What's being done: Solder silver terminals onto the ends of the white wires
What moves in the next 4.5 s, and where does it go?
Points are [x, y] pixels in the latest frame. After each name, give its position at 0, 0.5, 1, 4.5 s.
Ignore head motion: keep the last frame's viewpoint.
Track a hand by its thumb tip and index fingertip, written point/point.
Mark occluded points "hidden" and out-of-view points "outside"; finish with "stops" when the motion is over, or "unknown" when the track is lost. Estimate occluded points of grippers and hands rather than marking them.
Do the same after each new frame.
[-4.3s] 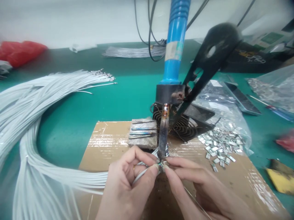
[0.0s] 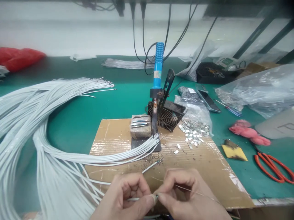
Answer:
white wire with terminal end: [136, 199] [134, 193] [132, 187] [132, 171]
thin silver solder wire: [193, 191] [186, 192] [179, 192] hidden

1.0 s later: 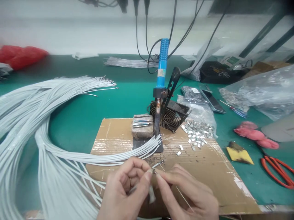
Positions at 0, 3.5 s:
white wire with terminal end: [133, 189] [133, 172]
left hand: [162, 168]/[149, 177] [155, 160]/[146, 168]
right hand: [159, 173]/[153, 181] [250, 152]/[232, 166]

